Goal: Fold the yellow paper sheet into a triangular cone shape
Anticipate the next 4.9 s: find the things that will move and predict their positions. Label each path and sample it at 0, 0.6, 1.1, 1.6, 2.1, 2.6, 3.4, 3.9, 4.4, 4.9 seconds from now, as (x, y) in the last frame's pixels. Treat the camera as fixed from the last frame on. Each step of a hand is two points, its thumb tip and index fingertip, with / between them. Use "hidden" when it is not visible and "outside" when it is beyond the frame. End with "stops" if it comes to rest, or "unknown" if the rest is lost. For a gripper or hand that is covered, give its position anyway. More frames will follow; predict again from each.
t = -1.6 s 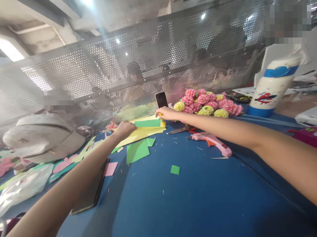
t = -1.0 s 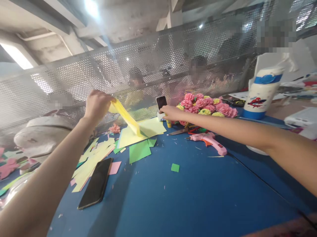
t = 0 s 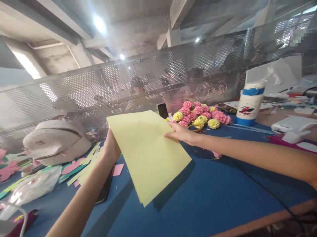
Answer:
yellow paper sheets: (148, 151) (149, 132) (148, 128) (151, 128) (151, 134) (149, 124) (171, 141) (166, 152) stops
left hand: (121, 125)/(131, 121) (127, 125)/(127, 120) (127, 111)/(128, 109) (128, 110)/(131, 111) (130, 107)/(133, 108) (128, 102)/(128, 100) (135, 164)/(138, 153) (141, 170)/(144, 161) (142, 171)/(144, 161) (141, 166)/(142, 160)
right hand: (161, 136)/(159, 127) (162, 129)/(160, 121) (160, 119)/(158, 116) (164, 118)/(163, 117) (162, 116)/(161, 116) (160, 107)/(160, 109) (198, 133)/(193, 133) (194, 146)/(187, 138) (192, 149)/(186, 141) (193, 147)/(186, 140)

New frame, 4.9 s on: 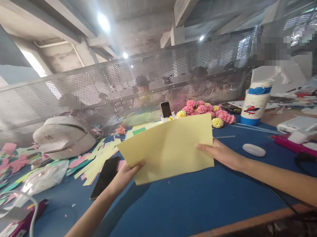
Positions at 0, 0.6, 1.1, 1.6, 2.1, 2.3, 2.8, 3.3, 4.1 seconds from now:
yellow paper sheets: (171, 149) (192, 177) (188, 177) (192, 175) stops
left hand: (146, 161)/(147, 156) (163, 173)/(165, 170) (150, 174)/(164, 164) (152, 181)/(165, 171) (154, 182)/(165, 175) (154, 183)/(165, 175) (145, 186)/(157, 176) (144, 186)/(156, 177) (138, 186)/(149, 181)
right hand: (197, 144)/(190, 138) (184, 145)/(176, 136) (180, 162)/(169, 167) (187, 173)/(176, 175) (187, 184)/(176, 187) (188, 183)/(177, 187) (189, 183)/(179, 189) (191, 184)/(181, 190) (192, 185)/(181, 189)

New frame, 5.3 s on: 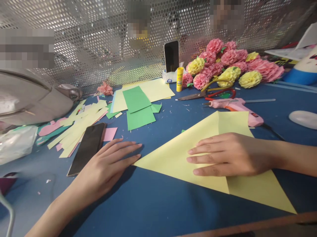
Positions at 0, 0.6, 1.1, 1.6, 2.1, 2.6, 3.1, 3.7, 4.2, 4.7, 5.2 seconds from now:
left hand: (125, 163)/(141, 157) (195, 224)/(162, 161) (183, 196)/(158, 155) (184, 196)/(159, 155) (187, 194)/(160, 154) (181, 185)/(156, 156) (174, 191)/(151, 160) (175, 194)/(152, 160) (175, 194)/(153, 160) (172, 192)/(158, 159) (171, 191)/(161, 159)
right hand: (214, 170)/(195, 174) (217, 172)/(195, 174) (218, 173)/(195, 174) (219, 173)/(197, 175) (218, 172)/(196, 173) (219, 172)/(196, 174) (220, 173)/(197, 173) (214, 174)/(197, 177) (215, 174)/(196, 176) (215, 175)/(197, 176) (215, 177)/(197, 177)

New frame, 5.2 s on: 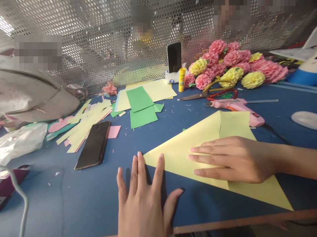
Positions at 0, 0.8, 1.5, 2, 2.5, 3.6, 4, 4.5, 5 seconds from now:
yellow paper sheets: (218, 156) (220, 156) (219, 157) (218, 156) (217, 155) (212, 158) (213, 158) stops
left hand: (171, 186)/(162, 155) (170, 190)/(164, 159) (178, 192)/(167, 159) (185, 205)/(175, 164) (200, 213)/(188, 168) outside/(192, 172) stops
right hand: (214, 173)/(196, 173) (231, 200)/(197, 172) (227, 200)/(196, 173) (216, 179)/(196, 173) (216, 177)/(196, 172) (153, 162)/(139, 159) (145, 166)/(135, 159) (149, 166)/(137, 159) (170, 151)/(160, 144)

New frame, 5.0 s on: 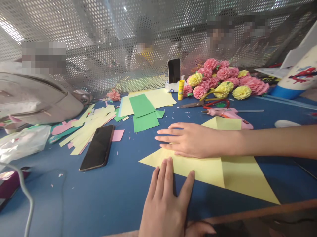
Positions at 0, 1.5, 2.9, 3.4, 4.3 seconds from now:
left hand: (207, 236)/(194, 171) outside/(197, 173) (207, 234)/(195, 173) (212, 232)/(196, 172) (211, 231)/(197, 172)
right hand: (172, 152)/(163, 147) (212, 130)/(202, 124) (212, 126)/(205, 121) (211, 129)/(207, 122) (204, 130)/(199, 125)

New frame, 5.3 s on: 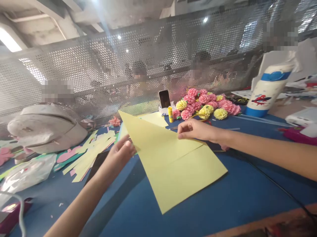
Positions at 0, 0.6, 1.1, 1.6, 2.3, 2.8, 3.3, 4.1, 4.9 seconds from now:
yellow paper sheets: (171, 160) (166, 167) (160, 163) (160, 173) (165, 191) (166, 190) (161, 187) (165, 180) (165, 179)
left hand: (131, 138)/(138, 130) (148, 145)/(151, 143) (150, 166)/(149, 160) (145, 169)/(146, 168) (145, 179)/(152, 175) (151, 183)/(152, 172) (179, 155)/(179, 156) (155, 154)/(151, 164) (142, 162)/(139, 172)
right hand: (176, 141)/(180, 138) (178, 151)/(181, 149) (182, 154)/(187, 156) (188, 156)/(188, 161) (193, 161)/(200, 164) (190, 161)/(196, 159) (183, 153)/(186, 152) (182, 138)/(184, 138) (190, 148)/(178, 144)

